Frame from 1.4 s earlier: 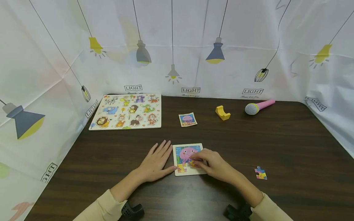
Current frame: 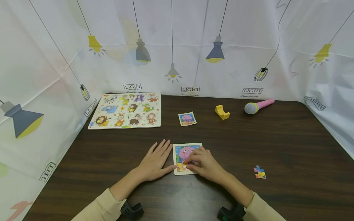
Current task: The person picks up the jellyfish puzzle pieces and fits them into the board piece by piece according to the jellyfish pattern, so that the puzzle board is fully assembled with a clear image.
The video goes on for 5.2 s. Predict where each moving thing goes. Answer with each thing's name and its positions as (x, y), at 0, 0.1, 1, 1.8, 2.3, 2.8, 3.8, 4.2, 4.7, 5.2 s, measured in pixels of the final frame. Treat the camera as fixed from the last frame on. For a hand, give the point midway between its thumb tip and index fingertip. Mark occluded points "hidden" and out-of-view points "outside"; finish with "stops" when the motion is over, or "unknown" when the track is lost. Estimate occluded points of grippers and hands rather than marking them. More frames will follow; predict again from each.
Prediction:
right hand: (191, 164) (191, 165) (192, 168) (202, 170) (225, 165) (251, 164) (262, 171) (262, 172) (264, 173) (258, 170)

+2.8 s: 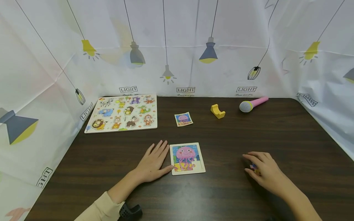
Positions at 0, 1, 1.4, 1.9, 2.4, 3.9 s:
blue, pink and yellow jigsaw piece: (255, 168) (256, 168) (256, 168) (257, 169) (250, 169) (202, 160)
right hand: (247, 161) (258, 168) (258, 168) (260, 169) (253, 166) (208, 156)

